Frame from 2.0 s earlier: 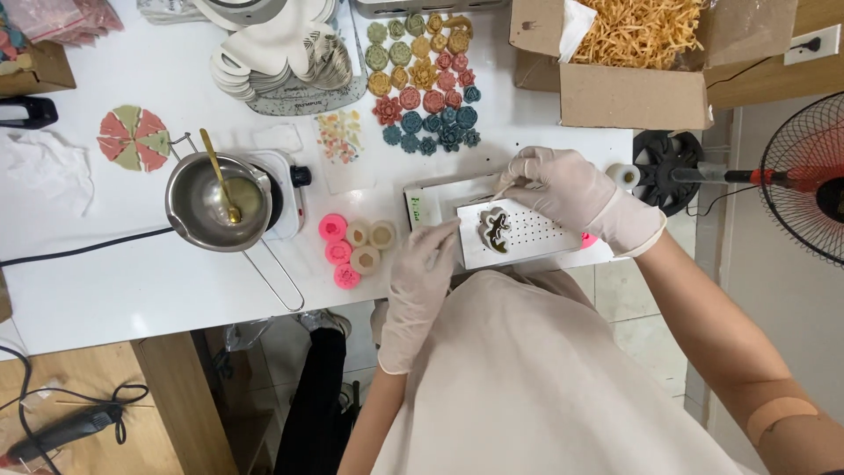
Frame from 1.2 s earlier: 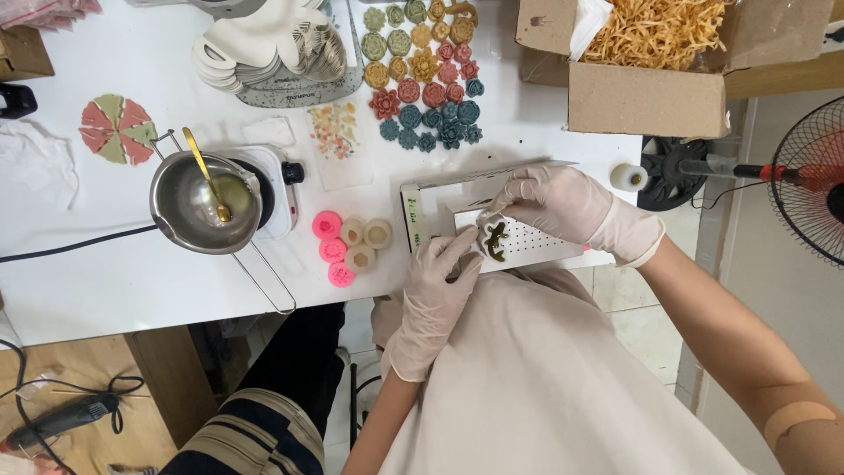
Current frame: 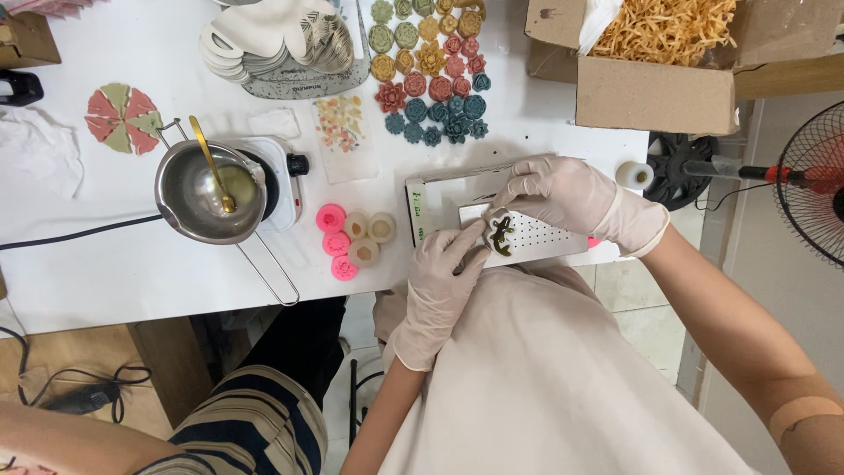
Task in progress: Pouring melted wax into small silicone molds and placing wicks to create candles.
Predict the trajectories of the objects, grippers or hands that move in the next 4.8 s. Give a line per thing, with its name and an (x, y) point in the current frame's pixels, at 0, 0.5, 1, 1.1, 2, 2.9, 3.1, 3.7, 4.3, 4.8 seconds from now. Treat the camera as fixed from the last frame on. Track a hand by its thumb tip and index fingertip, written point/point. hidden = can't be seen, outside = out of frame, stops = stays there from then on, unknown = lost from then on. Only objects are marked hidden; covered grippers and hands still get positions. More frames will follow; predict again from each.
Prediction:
thin wooden stick: (497, 208) (487, 208) (485, 207) (485, 207) (481, 205) (478, 199) (479, 196) (408, 173) (372, 156) (511, 120)
left hand: (485, 255)/(480, 224) (482, 252)/(477, 223) (454, 233)/(447, 205) (453, 223)/(449, 195) (457, 217)/(464, 196) (455, 208)/(464, 196) (454, 205)/(465, 196) (400, 183)/(403, 173) (229, 198)/(223, 190) (218, 192)/(211, 200)
right hand: (509, 213)/(495, 206) (503, 214)/(489, 205) (503, 214)/(489, 208) (501, 213)/(489, 207) (503, 216)/(490, 212) (501, 205)/(488, 193) (499, 203)/(484, 192) (422, 183)/(416, 175) (378, 165)/(367, 152) (521, 134)/(512, 114)

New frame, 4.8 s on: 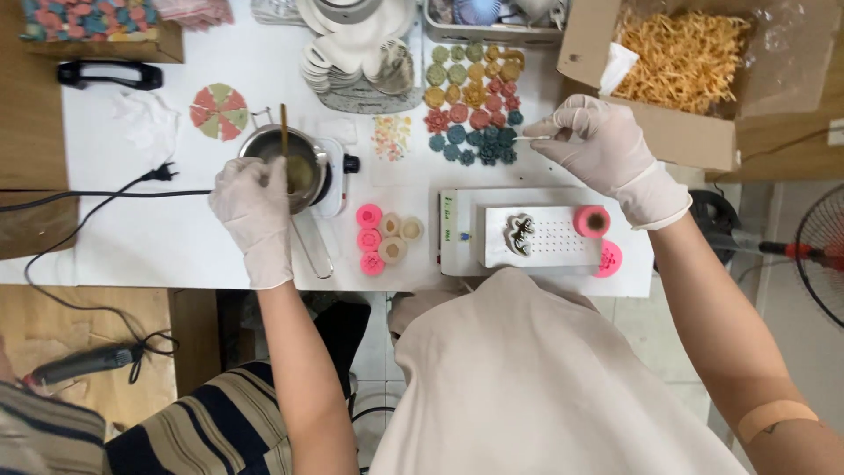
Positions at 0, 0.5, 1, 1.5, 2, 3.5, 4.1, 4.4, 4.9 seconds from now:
thin wooden stick: (530, 137) (542, 202) (521, 209) (512, 214) (513, 211) (514, 214) (523, 213) (532, 217) (543, 219)
left hand: (280, 168)/(273, 174) (466, 215)/(470, 195) (492, 250)/(490, 229) (504, 264)/(490, 228) (503, 263)/(489, 229) (513, 264)/(503, 218) (516, 268)/(502, 219) (519, 256)/(508, 218) (474, 213)/(467, 201)
right hand: (537, 149)/(531, 132) (547, 211)/(539, 200) (527, 218)/(525, 207) (520, 219)/(515, 210) (523, 218)/(517, 210) (525, 212)/(514, 212) (541, 221)/(529, 211) (547, 232)/(537, 222) (552, 231)/(549, 217)

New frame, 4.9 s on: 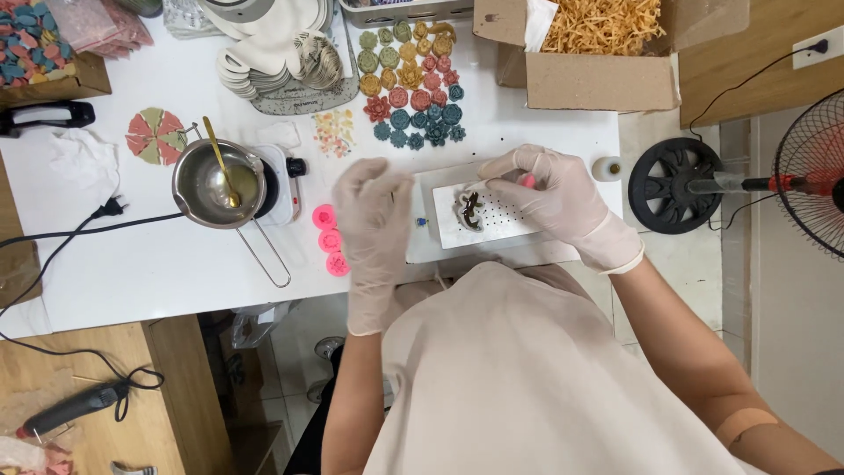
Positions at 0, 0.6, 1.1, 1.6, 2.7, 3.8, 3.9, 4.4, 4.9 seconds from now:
thin wooden stick: (480, 181) (448, 173) (430, 175) (428, 172) (429, 172) (444, 153) (448, 156) (470, 155) (488, 152)
left hand: (409, 188)/(400, 177) (331, 210)/(317, 182) (456, 234)/(419, 185) (449, 227)/(413, 184) (435, 216)/(424, 187) (408, 205)/(402, 195) (422, 203)/(415, 193) (420, 191)/(416, 187) (205, 171)/(197, 184)
right hand: (492, 191)/(486, 177) (457, 176)/(450, 167) (441, 178)/(435, 177) (438, 174)/(428, 173) (436, 182)/(424, 168) (450, 159)/(444, 148) (456, 163)/(449, 152) (480, 164)/(474, 149) (503, 152)/(493, 143)

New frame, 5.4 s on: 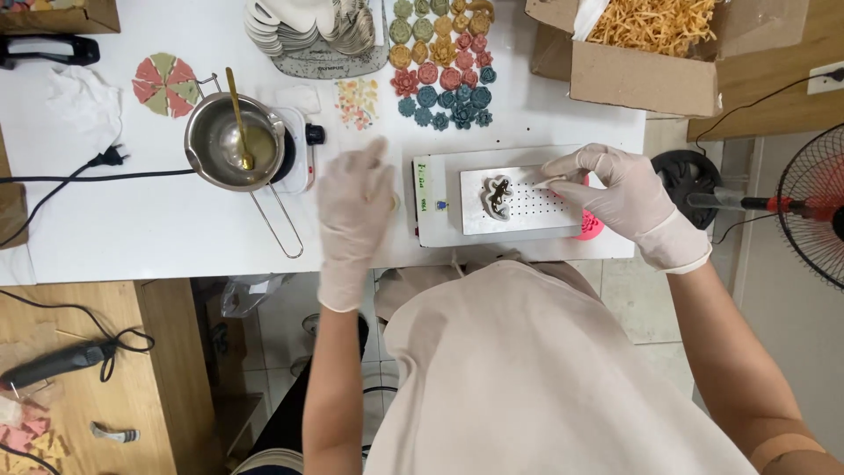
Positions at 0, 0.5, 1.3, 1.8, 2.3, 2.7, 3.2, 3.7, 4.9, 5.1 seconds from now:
thin wooden stick: (549, 181) (540, 221) (536, 218) (529, 202) (513, 186) (507, 182) (503, 186) stops
left hand: (391, 171)/(382, 142) (506, 234)/(501, 172) (511, 230)/(508, 173) (513, 224)/(503, 171) (512, 224)/(498, 171) stops
right hand: (556, 191)/(547, 173) (551, 229)/(546, 217) (543, 226)/(541, 217) (533, 209)/(534, 197) (519, 194)/(523, 181) (514, 195)/(511, 176) (517, 198)/(508, 178) (516, 199)/(508, 179) (518, 197)/(515, 181) (516, 199)/(511, 187)

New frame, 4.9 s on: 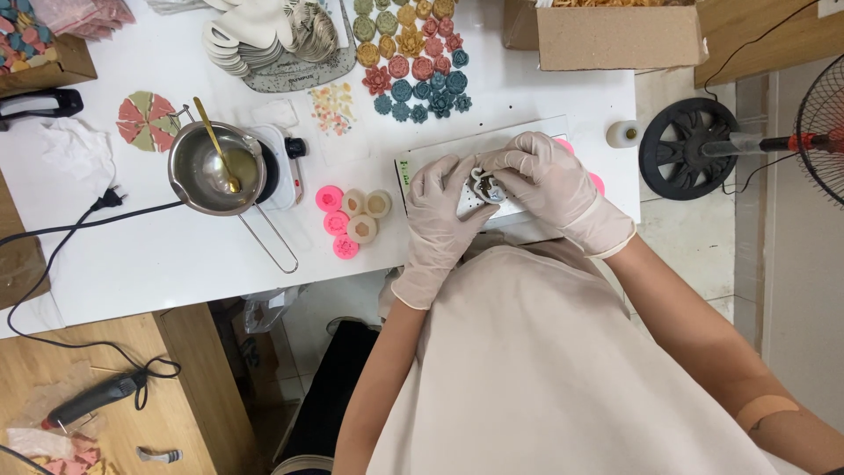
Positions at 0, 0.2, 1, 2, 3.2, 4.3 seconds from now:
thin wooden stick: (484, 172) (485, 176) (489, 176) (236, 161) (250, 148) (491, 140)
left hand: (496, 208)/(471, 158) (497, 208)/(471, 158) (493, 217)/(465, 161) (249, 246)/(283, 226) (247, 242)/(281, 223) (272, 226)/(246, 213)
right hand: (501, 179)/(495, 163) (498, 181)/(491, 170) (502, 179)/(495, 174) (249, 167)/(245, 164) (260, 149)/(257, 143) (516, 144)/(495, 134)

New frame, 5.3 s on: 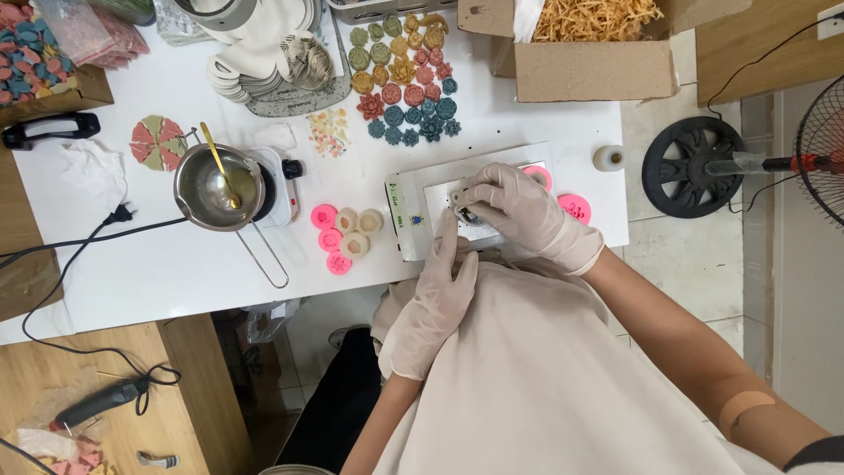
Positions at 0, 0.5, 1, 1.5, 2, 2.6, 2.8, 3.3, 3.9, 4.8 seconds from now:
thin wooden stick: (459, 202) (459, 204) (457, 204) (463, 207) (469, 206) (468, 199) (456, 198) (450, 202) (451, 201) (272, 164)
left hand: (472, 259)/(446, 210) (473, 259)/(446, 210) (471, 258)/(446, 210) (470, 258)/(444, 208) (469, 256)/(443, 206) (467, 256)/(439, 206) (467, 254)/(440, 206) (466, 255)/(438, 207) (465, 256)/(438, 207) (257, 247)/(182, 248)
right hand: (470, 211)/(461, 202) (468, 209)/(461, 202) (473, 215)/(463, 206) (474, 220)/(467, 210) (482, 224)/(474, 215) (482, 206)/(476, 198) (466, 207)/(460, 201) (462, 208)/(457, 201) (463, 212)/(459, 204) (283, 166)/(276, 155)

